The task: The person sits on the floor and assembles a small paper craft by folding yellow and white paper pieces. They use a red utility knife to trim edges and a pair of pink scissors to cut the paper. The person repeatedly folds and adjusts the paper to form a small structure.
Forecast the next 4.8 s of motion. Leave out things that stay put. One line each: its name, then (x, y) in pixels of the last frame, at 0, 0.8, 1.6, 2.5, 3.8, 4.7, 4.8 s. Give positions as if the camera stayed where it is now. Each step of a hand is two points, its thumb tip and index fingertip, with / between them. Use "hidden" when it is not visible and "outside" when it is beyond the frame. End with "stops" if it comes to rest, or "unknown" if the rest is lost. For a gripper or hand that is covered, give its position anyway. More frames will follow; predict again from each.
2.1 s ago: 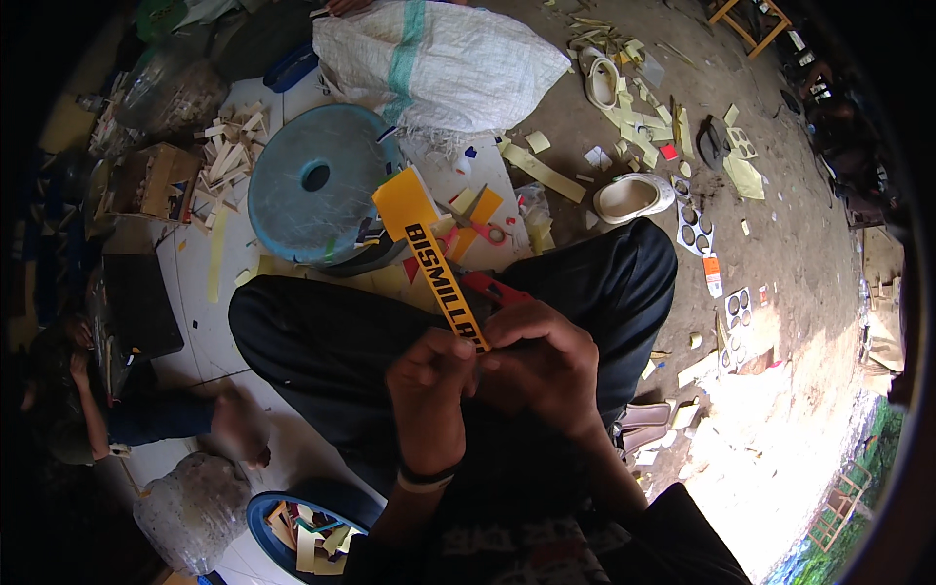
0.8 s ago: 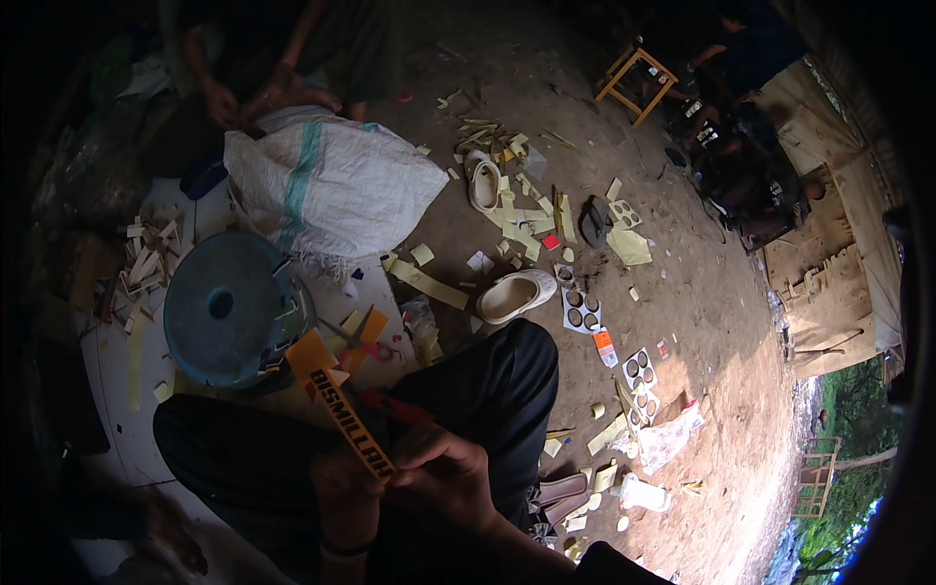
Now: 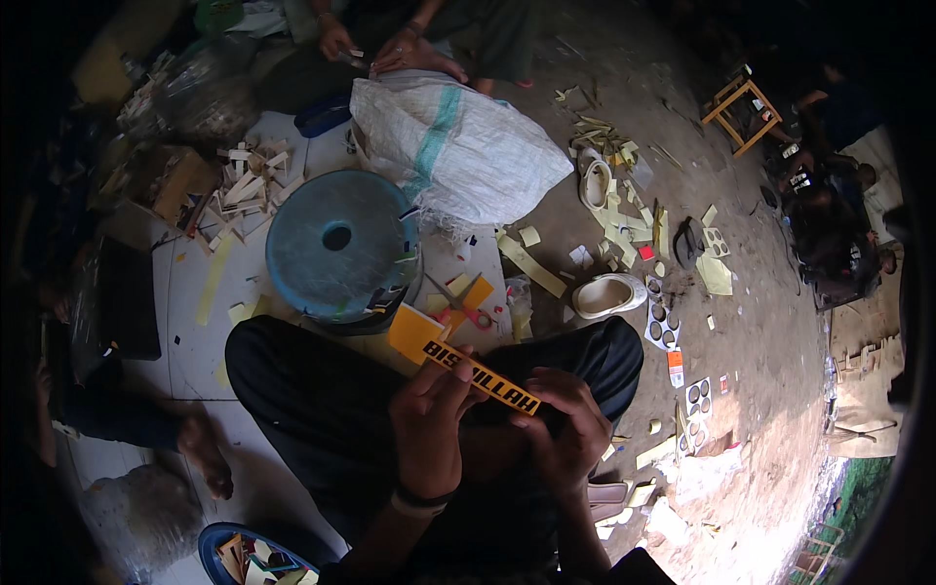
yellow BISMILLAH craft piece: (465, 366) (457, 375) (492, 388) (483, 397) (479, 401) (471, 410) (474, 413)
left hand: (462, 363)/(469, 346) (453, 374)/(460, 355) (458, 379)/(444, 353) (465, 400)/(452, 392) (474, 411)/(451, 384) (451, 401)/(445, 390) (459, 402)/(453, 391)
right hand: (504, 418)/(533, 388) (501, 421)/(556, 348) (501, 409)/(513, 385) (477, 415)/(483, 410) (474, 425)/(477, 409) (460, 436)/(471, 426) (462, 439)/(475, 426)

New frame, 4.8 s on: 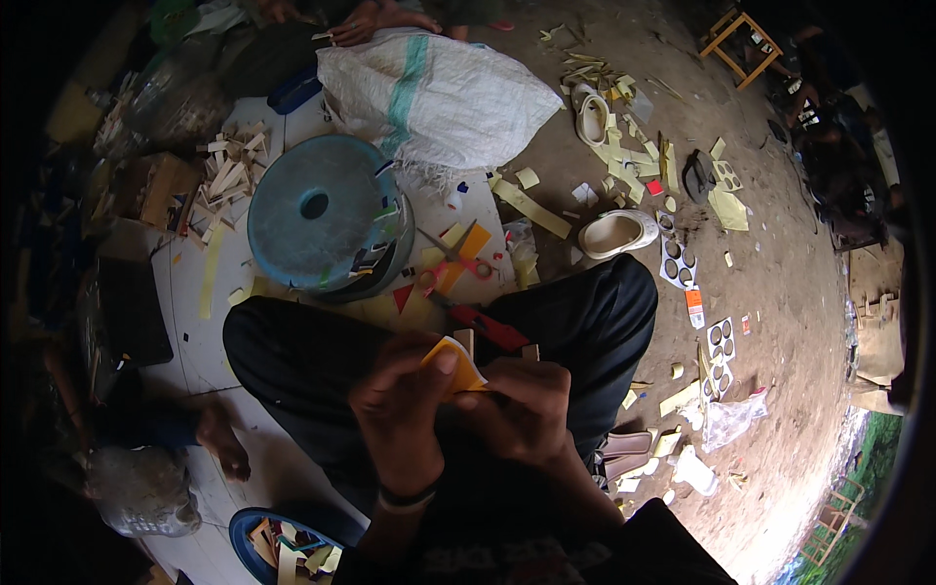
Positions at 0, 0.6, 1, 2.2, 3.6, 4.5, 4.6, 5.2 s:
yellow BISMILLAH craft piece: (465, 371) (457, 373) (455, 380) (481, 380) (444, 393) (415, 414) stops
left hand: (446, 361)/(439, 350) (440, 364)/(447, 352) (429, 367)/(434, 354) (464, 352)/(464, 327) (421, 371)/(423, 353) (397, 424)/(424, 338) (396, 422)/(423, 345) (392, 396)/(421, 350)
right hand: (456, 400)/(469, 386) (461, 401)/(461, 383) (465, 409)/(460, 387) (469, 411)/(481, 395) (444, 425)/(451, 410) (459, 449)/(444, 428) stops

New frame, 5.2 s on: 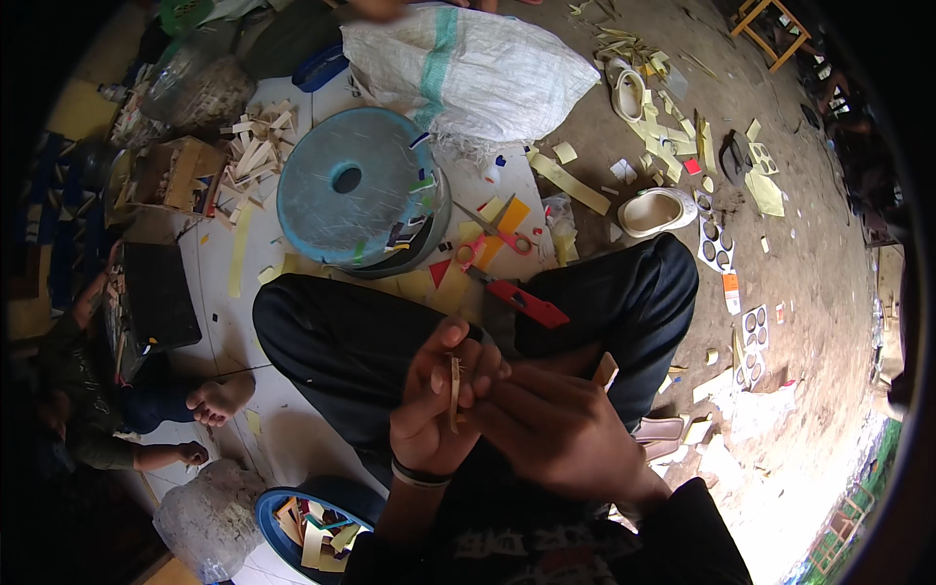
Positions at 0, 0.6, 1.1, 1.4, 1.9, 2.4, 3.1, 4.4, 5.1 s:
yellow BISMILLAH craft piece: (455, 392) (503, 354) (509, 365) (504, 380) (497, 372) (504, 359) (505, 342) (503, 352) (498, 353)
left hand: (431, 378)/(462, 329) (483, 343)/(493, 306) (505, 365)/(500, 319) (491, 349)/(496, 332) (476, 333)/(498, 322) (491, 354)/(489, 311) (505, 360)/(489, 310) (503, 382)/(484, 329) (491, 379)/(478, 334)
right hand: (501, 439)/(485, 416) (504, 391)/(502, 374) (508, 403)/(511, 384) (506, 407)/(504, 390) (505, 405)/(502, 385) (509, 387)/(518, 362) (526, 377)/(533, 343) (523, 379)/(529, 370) (517, 378)/(528, 368)

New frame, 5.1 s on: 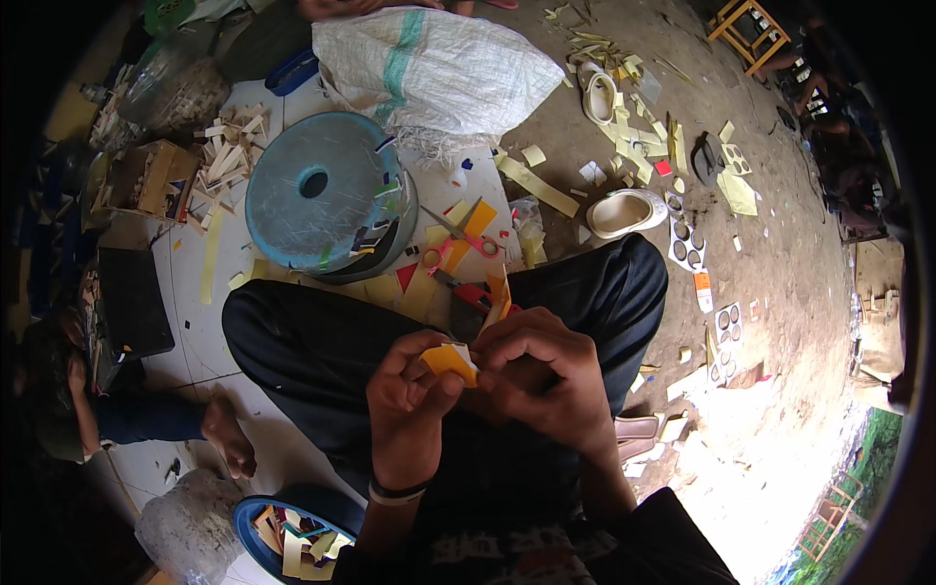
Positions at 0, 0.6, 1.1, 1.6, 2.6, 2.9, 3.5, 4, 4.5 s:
yellow BISMILLAH craft piece: (462, 355) (452, 354) (461, 346) (386, 327) (381, 323) (377, 324) (399, 319) (417, 320) (422, 326)
pink-handled scissors: (458, 237) (458, 237) (458, 237) (458, 237) (461, 236) (462, 236) (499, 327) (460, 376) (461, 374)
orange paper strip: (469, 233) (469, 233) (469, 233) (469, 233) (469, 233) (475, 222) (467, 257) (471, 250) (471, 250)
left hand: (455, 381)/(441, 337) (444, 375)/(432, 328) (455, 366)/(432, 327) (370, 342)/(346, 312) (377, 341)/(354, 310) (372, 341)/(354, 315) (389, 335)/(374, 302) (412, 337)/(389, 305) (428, 341)/(400, 309)
right hand: (482, 380)/(492, 369) (478, 375)/(489, 363) (490, 375)/(496, 362) (491, 293)/(495, 275) (443, 259)/(476, 235) (453, 264)/(475, 245) (479, 379)/(472, 314) (457, 434)/(450, 372) (459, 449)/(447, 375)

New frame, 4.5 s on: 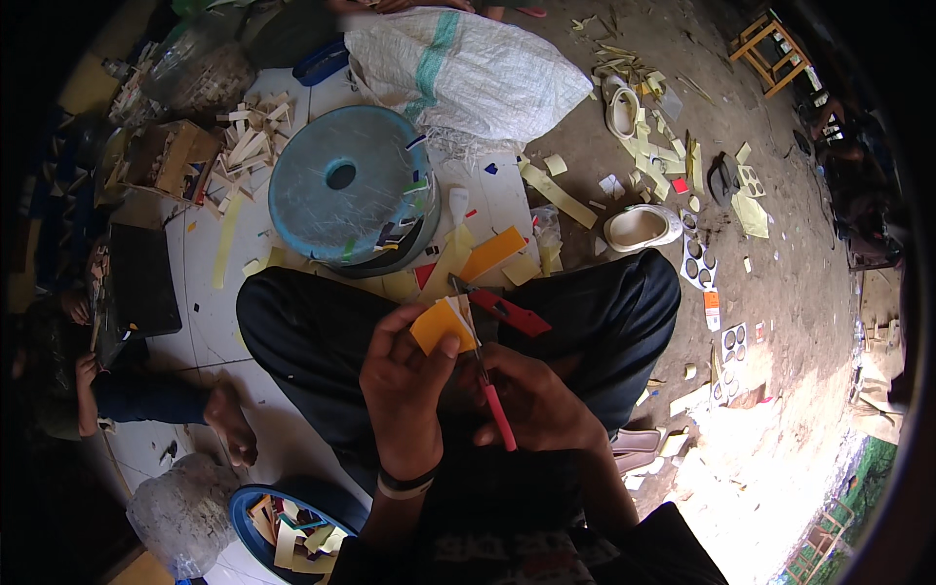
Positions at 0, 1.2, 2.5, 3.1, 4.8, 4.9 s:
yellow BISMILLAH craft piece: (446, 325) (468, 337) (481, 335) (497, 332) (481, 322) (481, 322)
pink-handled scissors: (484, 374) (527, 375) hidden hidden hidden hidden
left hand: (451, 340)/(424, 307) (409, 339)/(414, 303) (438, 347)/(442, 318) (476, 356)/(479, 331) (457, 339)/(466, 322) (455, 338)/(466, 321)
right hand: (473, 449)/(465, 376) (544, 400)/(533, 357) (492, 362)/(500, 337) (505, 360)/(504, 331) (501, 360)/(510, 337) (501, 359)/(510, 337)

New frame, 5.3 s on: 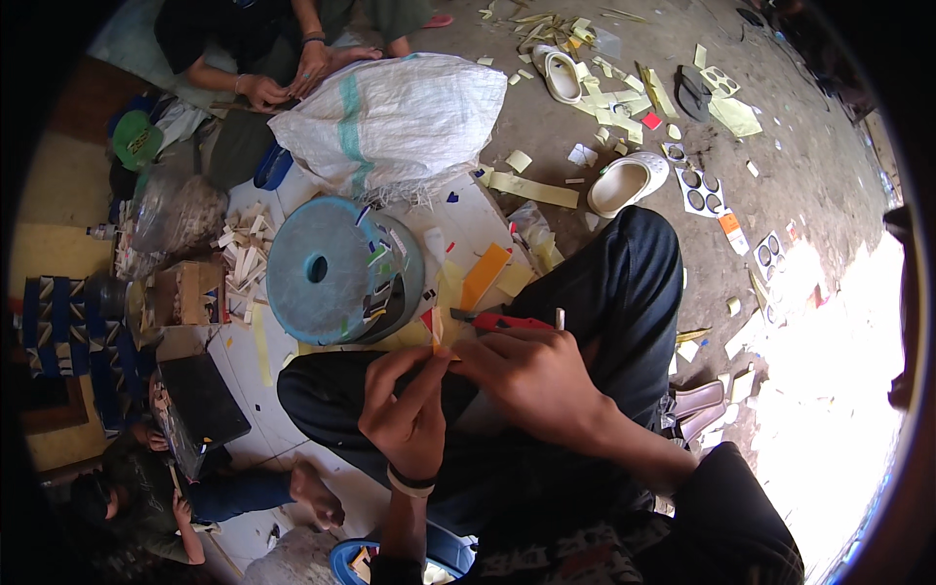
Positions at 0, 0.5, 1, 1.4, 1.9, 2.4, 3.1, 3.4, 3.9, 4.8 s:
yellow BISMILLAH craft piece: (443, 345) (446, 336) (440, 344) (437, 353) (462, 326) (460, 340) (487, 379) (501, 386) (501, 419) (499, 386)
left hand: (437, 370)/(440, 347) (436, 348)/(428, 334) (436, 367)/(427, 354) (439, 376)/(427, 369) (446, 382)/(414, 359) (439, 392)/(412, 377) (449, 418)/(413, 400) (447, 410)/(417, 397) (450, 411)/(390, 383) (450, 407)/(410, 384)
right hand: (472, 373)/(469, 354) (474, 356)/(460, 333) (475, 370)/(467, 350) (474, 378)/(473, 367) (478, 378)/(463, 362) (467, 399)/(450, 386) (470, 414)/(457, 375) (466, 403)/(463, 375) (466, 417)/(454, 385) (473, 401)/(466, 374)

